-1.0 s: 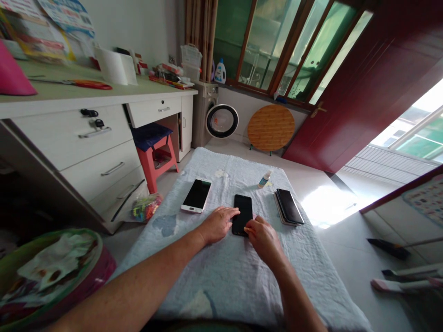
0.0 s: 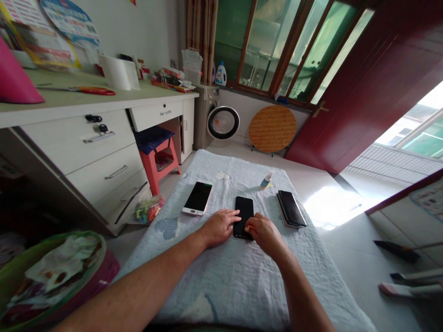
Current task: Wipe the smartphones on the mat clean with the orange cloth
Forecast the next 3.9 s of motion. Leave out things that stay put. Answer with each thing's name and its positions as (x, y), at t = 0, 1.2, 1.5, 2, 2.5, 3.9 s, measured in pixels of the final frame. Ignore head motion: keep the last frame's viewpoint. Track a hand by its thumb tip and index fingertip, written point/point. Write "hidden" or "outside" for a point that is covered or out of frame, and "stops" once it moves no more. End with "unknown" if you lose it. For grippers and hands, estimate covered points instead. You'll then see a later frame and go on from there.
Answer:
small orange cloth: (248, 229) (248, 228) (251, 205) (237, 196) (238, 205) (239, 227)
left hand: (232, 228)/(243, 220) (241, 238)/(241, 215) (241, 238)/(241, 214) (241, 239)/(239, 214) (241, 238)/(239, 206) (238, 237)/(237, 206)
right hand: (249, 227)/(246, 231) (248, 227)/(245, 231) (251, 203)/(250, 206) (237, 195)/(236, 198) (238, 204)/(237, 208) (240, 226)/(237, 230)

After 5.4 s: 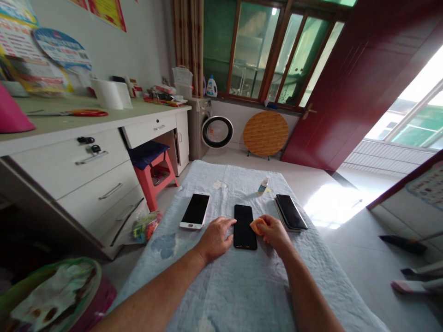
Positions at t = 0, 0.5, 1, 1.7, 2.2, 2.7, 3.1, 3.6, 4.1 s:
black smartphone: (244, 227) (244, 227) (244, 226) (243, 221) (234, 219) (234, 217) (240, 222) stops
small orange cloth: (258, 226) (255, 228) (257, 230) (259, 222) (246, 227) (246, 227) (252, 223) (246, 224) (244, 225)
left hand: (230, 237)/(239, 222) (230, 237)/(239, 222) (242, 245)/(241, 225) (244, 247)/(242, 227) (239, 235)/(239, 215) (233, 231)/(238, 214) (239, 241)/(237, 214) (241, 248)/(235, 218) (243, 249)/(236, 216)
right hand: (257, 224)/(256, 225) (254, 228)/(253, 229) (257, 228)/(254, 230) (258, 221)/(257, 223) (244, 224)/(240, 223) (245, 223)/(244, 227) (249, 220)/(249, 223) (246, 222)/(242, 224) (244, 223)/(241, 225)

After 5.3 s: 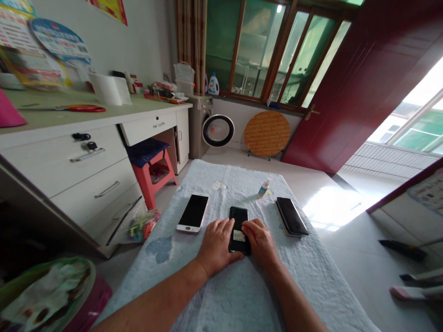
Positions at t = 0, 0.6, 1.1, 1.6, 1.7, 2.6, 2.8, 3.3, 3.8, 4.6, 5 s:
small orange cloth: (245, 229) (245, 234) (242, 232) (240, 207) (239, 208) (241, 219) (239, 211) (234, 210) (234, 209) (235, 222) (232, 209)
left hand: (243, 257)/(235, 221) (244, 259)/(236, 227) (244, 257)/(236, 226) (245, 257)/(237, 228) (245, 256)/(237, 227) (243, 255)/(237, 229) (244, 255)/(237, 228) (244, 255)/(236, 229) (243, 255)/(237, 230) (243, 256)/(237, 229) (244, 255)/(236, 233)
right hand: (247, 227)/(241, 225) (249, 238)/(241, 234) (247, 234)/(239, 233) (242, 207)/(238, 205) (242, 208)/(238, 208) (244, 219)/(238, 221) (241, 210)/(237, 211) (236, 210)/(233, 213) (235, 209)/(232, 210) (237, 223)/(232, 226) (234, 208)/(231, 210)

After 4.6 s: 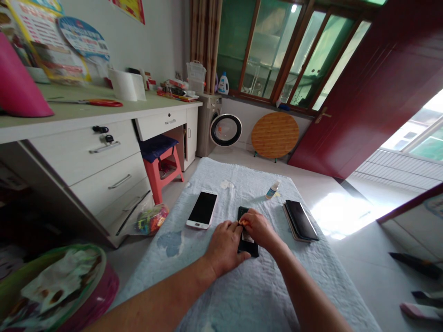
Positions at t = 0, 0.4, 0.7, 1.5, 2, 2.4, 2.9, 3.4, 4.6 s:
small orange cloth: (244, 222) (241, 209) (241, 206) (252, 208) (247, 212) (247, 226) (256, 218) (248, 216) (241, 212)
right hand: (245, 223)/(240, 225) (242, 208)/(239, 210) (243, 205)/(240, 206) (253, 208)/(250, 210) (249, 212)/(244, 213) (250, 227)/(243, 229) (256, 218)/(253, 218) (250, 218)/(244, 218) (244, 214)/(238, 215)

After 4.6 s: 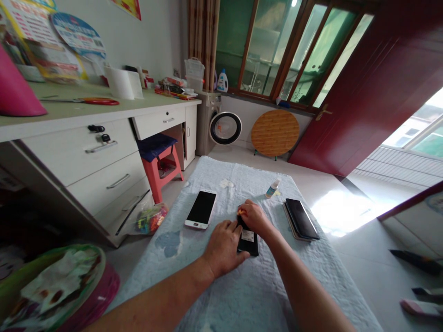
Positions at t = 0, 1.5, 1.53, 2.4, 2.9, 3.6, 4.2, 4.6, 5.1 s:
small orange cloth: (240, 211) (243, 219) (243, 219) (251, 230) (253, 214) (256, 240) (249, 221) (241, 215) (247, 239)
right hand: (243, 213)/(237, 215) (244, 221)/(239, 222) (244, 221)/(238, 222) (253, 233)/(249, 233) (253, 213)/(251, 214) (257, 245)/(254, 245) (249, 221)/(248, 222) (243, 216)/(239, 218) (250, 242)/(244, 243)

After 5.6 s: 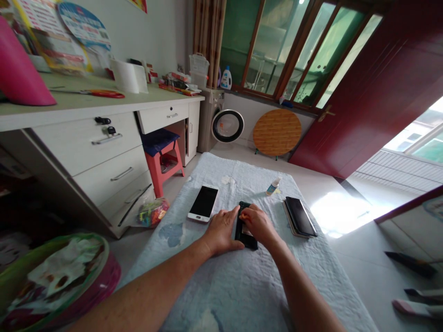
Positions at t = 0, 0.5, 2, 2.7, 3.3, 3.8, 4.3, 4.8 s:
small orange cloth: (244, 218) hidden (241, 246) (255, 249) (259, 227) (255, 202) (249, 227) (242, 214)
left hand: (242, 248)/(240, 208) (241, 246)/(238, 202) (234, 235)/(247, 226) (238, 242)/(247, 227) (239, 246)/(248, 227) (239, 245)/(248, 227) (239, 245)/(246, 215) (239, 246)/(243, 209)
right hand: (244, 217)/(242, 221) (240, 218)/(236, 222) (242, 246)/(240, 248) (258, 250)/(255, 254) (259, 224)/(260, 231) (257, 202)/(255, 206) (251, 227)/(245, 231) (243, 215)/(240, 219)

